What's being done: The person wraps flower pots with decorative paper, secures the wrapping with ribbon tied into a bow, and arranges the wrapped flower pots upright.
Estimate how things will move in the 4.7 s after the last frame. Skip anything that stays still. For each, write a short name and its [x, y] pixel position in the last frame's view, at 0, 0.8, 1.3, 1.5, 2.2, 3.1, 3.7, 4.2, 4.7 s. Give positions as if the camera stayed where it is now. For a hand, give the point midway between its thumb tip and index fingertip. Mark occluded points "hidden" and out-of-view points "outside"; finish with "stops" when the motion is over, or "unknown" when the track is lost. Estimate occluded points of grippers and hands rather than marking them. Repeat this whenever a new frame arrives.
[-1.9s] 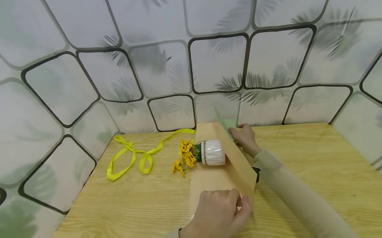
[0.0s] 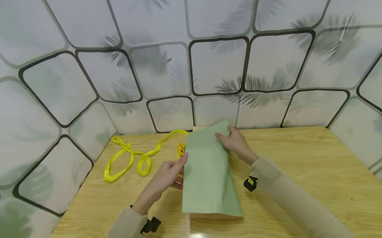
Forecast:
green and peach wrapping paper: [209, 171] [210, 167] [210, 169] [210, 169] [203, 170] [208, 154] [211, 154] stops
white pot of yellow sunflowers: [181, 150] [181, 150] [181, 150] [181, 150] [185, 141] [211, 128] [217, 129] [218, 130] [218, 132]
left hand: [188, 167] [192, 166] [192, 168] [190, 168] [181, 160] [188, 161] [211, 179] [225, 184] [225, 191]
right hand: [223, 129] [221, 132] [215, 140] [216, 146] [216, 148] [220, 149] [222, 151] [221, 151] [221, 156]

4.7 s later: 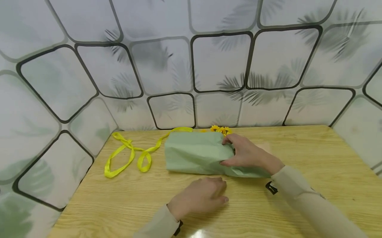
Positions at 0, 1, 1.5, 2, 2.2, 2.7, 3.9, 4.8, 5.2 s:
green and peach wrapping paper: [212, 154] [222, 154] [220, 153] [215, 153] stops
left hand: [226, 189] [219, 160] [216, 159] [178, 144] [176, 148] [174, 154] [176, 154] [179, 151] [198, 162]
right hand: [222, 154] [237, 163] [222, 157] [221, 157] [221, 156] [222, 158] [207, 160] [207, 159] [208, 157]

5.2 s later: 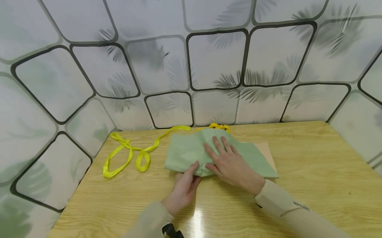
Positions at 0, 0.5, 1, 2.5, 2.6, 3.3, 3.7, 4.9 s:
green and peach wrapping paper: [215, 153] [217, 153] [222, 155] [225, 152] [225, 152] [225, 151] [226, 151] [228, 153]
left hand: [196, 160] [198, 160] [199, 153] [208, 147] [209, 144] [219, 152] [222, 154] [223, 155]
right hand: [206, 155] [206, 154] [207, 154] [219, 155] [219, 155] [228, 147] [226, 144] [232, 135]

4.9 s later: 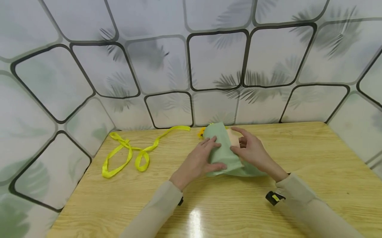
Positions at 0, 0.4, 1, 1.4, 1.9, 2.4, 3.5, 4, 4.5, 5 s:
green and peach wrapping paper: [228, 153] [228, 153] [227, 152] [227, 152] [228, 152] [231, 152] [240, 153] [238, 150] [241, 154] [241, 154]
left hand: [223, 155] [221, 152] [220, 154] [219, 157] [221, 155] [223, 154] [231, 158] [232, 156] [232, 155] [237, 156]
right hand: [232, 135] [231, 139] [226, 157] [226, 157] [227, 156] [237, 147] [259, 147] [253, 143] [257, 147] [255, 141]

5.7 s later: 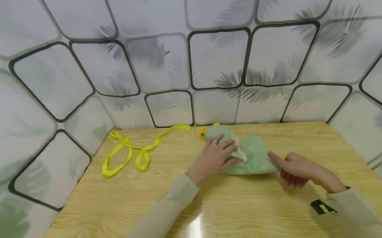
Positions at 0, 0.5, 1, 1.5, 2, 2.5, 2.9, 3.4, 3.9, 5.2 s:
green and peach wrapping paper: [242, 155] [242, 153] [240, 151] [237, 149] [236, 149] [237, 148] [243, 150] [243, 150] [243, 151] [235, 150]
right hand: [273, 169] [263, 169] [245, 152] [247, 150] [249, 142] [253, 136] [254, 138] [253, 136] [250, 140] [239, 139]

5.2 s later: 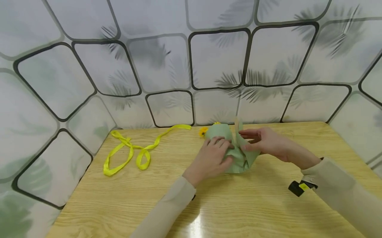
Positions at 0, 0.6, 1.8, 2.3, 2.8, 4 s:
green and peach wrapping paper: [235, 149] [232, 150] [225, 146] stops
white pot of yellow sunflowers: [204, 132] [204, 132] [204, 132] [204, 132] [204, 132] [212, 127]
left hand: [231, 152] [229, 151] [221, 137] [219, 141] [220, 142] [218, 138]
right hand: [239, 139] [240, 148] [222, 161] [222, 157] [231, 154] [226, 154]

